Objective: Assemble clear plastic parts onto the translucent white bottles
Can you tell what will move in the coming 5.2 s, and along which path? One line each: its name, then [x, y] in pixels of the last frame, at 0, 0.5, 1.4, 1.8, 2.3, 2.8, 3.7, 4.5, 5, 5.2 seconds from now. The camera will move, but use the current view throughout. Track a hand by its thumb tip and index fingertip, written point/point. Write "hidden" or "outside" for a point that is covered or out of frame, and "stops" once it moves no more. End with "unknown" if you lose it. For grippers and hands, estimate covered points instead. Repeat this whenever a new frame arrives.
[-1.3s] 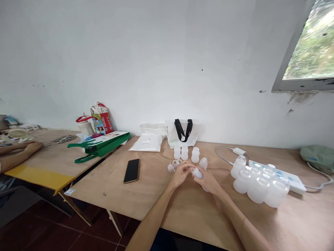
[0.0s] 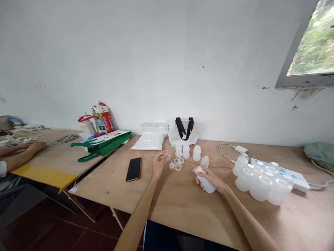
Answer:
translucent white bottle: [206, 181] [205, 180] [205, 180] [205, 180] [204, 180] [205, 180] [204, 180] [204, 179] [197, 172] [194, 169]
clear bottle nipple: [168, 158] [165, 172] [170, 182] [172, 181] [171, 163] [171, 162] [171, 164] [169, 162] hidden hidden
stack of clear nipples: [172, 166] [172, 166] [172, 166] [172, 166] [172, 166] [172, 166] [171, 166] [169, 163] [167, 161] [167, 161]
white screw ring: [198, 170] [198, 170] [198, 170] [198, 170] [198, 170] [198, 169] [198, 170] [198, 169] [192, 166] [190, 164]
left hand: [168, 155]/[167, 156] [161, 157]/[163, 158] [174, 180]/[174, 180] [174, 180]/[174, 176] [174, 160]/[174, 159] [173, 162]/[174, 159] [173, 164]/[173, 161] [171, 165]/[170, 158] [178, 167]/[177, 159] [188, 170]/[188, 160]

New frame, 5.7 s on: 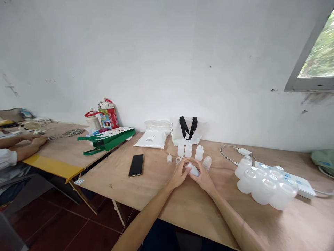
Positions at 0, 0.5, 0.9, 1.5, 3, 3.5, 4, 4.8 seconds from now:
translucent white bottle: [194, 170] [195, 172] [194, 173] [192, 174] [207, 151] stops
translucent white bottle: [246, 181] [246, 181] [246, 181] [246, 181] [246, 181] [252, 181] [212, 163] [196, 172]
white screw ring: [188, 167] [189, 168] [187, 170] [185, 169] hidden [195, 171] stops
clear bottle cap: hidden hidden hidden hidden hidden hidden [199, 155] [187, 166]
left hand: [191, 167]/[191, 159] [190, 168]/[190, 165] [189, 167]/[187, 169] [185, 163]/[183, 170] [203, 176]/[210, 171] [262, 184]/[266, 169] [207, 157]/[199, 151] [190, 161]/[189, 164]
right hand: [189, 172]/[189, 160] [190, 175]/[192, 168] [189, 176]/[190, 170] [191, 176]/[189, 169] [214, 162]/[209, 156] unknown

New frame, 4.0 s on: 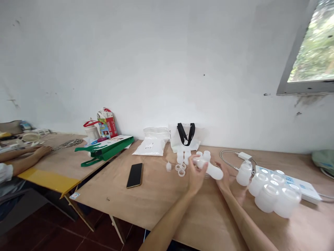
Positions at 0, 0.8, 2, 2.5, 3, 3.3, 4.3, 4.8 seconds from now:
translucent white bottle: [212, 170] [196, 180] [199, 186] [194, 178] [202, 195] [200, 188] [200, 182] [204, 185]
clear bottle cap: [198, 162] [187, 174] [186, 173] [185, 170] [172, 164] [178, 168] hidden hidden
clear bottle nipple: hidden hidden hidden hidden [186, 183] [189, 173] stops
white screw ring: hidden hidden hidden hidden [191, 186] [192, 178] [194, 176] [196, 176]
left hand: [206, 164]/[198, 157] [189, 168]/[189, 172] [189, 168]/[186, 176] [188, 165]/[185, 174] [172, 158]/[173, 166] [184, 164]/[180, 167] [191, 172]/[193, 174] [195, 171]/[194, 174]

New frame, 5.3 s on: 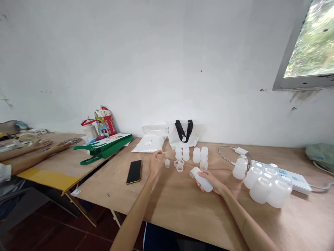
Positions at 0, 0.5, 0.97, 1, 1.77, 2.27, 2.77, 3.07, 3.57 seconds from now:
translucent white bottle: [203, 181] [203, 181] [206, 177] [207, 175] [211, 168] [197, 172] [196, 172] [196, 172] [214, 164]
white screw ring: [196, 172] [196, 172] [201, 166] [203, 165] [212, 158] [192, 167] [190, 167] [180, 165] [184, 169]
left hand: [165, 152]/[164, 152] [170, 158]/[167, 157] [188, 156]/[185, 150] [191, 155]/[189, 150] [197, 161]/[196, 155] [194, 167]/[194, 162] [191, 166]/[190, 168] [184, 162]/[183, 166] [187, 169]/[184, 161]
right hand: [197, 172]/[195, 176] [196, 172]/[195, 176] [203, 166]/[197, 168] [205, 164]/[198, 166] [210, 159]/[207, 162] [191, 173]/[194, 164] [191, 176]/[193, 164] [192, 175]/[193, 165] [208, 163]/[215, 157]

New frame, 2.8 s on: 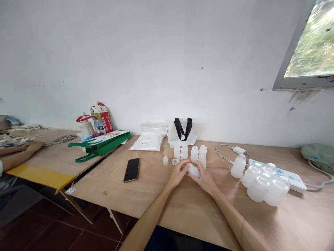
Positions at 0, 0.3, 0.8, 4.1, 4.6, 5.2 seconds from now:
translucent white bottle: [194, 171] [194, 171] [213, 163] [192, 145] stops
translucent white bottle: [239, 166] [239, 166] [239, 166] [218, 163] [196, 177] [192, 173]
white screw ring: [189, 166] [179, 163] [183, 167] stops
clear bottle cap: hidden hidden hidden [206, 153] [187, 172] [181, 167]
left hand: [190, 165]/[189, 167] [183, 161]/[181, 164] [185, 167]/[183, 159] [214, 157]/[208, 147] [195, 174]/[190, 171] [186, 162]/[183, 169]
right hand: [189, 174]/[191, 163] [191, 173]/[191, 164] [207, 162]/[213, 156] [222, 159]/[217, 157] [191, 179]/[189, 174] [188, 175]/[186, 168]

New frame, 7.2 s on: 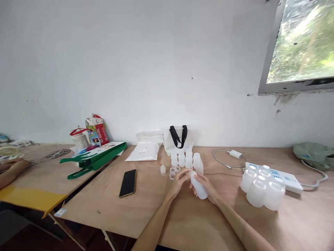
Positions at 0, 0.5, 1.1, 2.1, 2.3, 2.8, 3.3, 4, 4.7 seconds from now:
clear bottle nipple: [190, 172] [187, 176] [186, 179] [164, 160] [157, 162] [162, 164] stops
left hand: [192, 172]/[195, 171] [189, 174]/[191, 174] [190, 181]/[189, 182] [165, 161]/[163, 159] [158, 160]/[155, 160] [162, 161]/[162, 160] [166, 164]/[164, 163] stops
right hand: [194, 174]/[189, 176] [189, 180]/[188, 182] [193, 187]/[191, 179] [192, 178]/[193, 182] stops

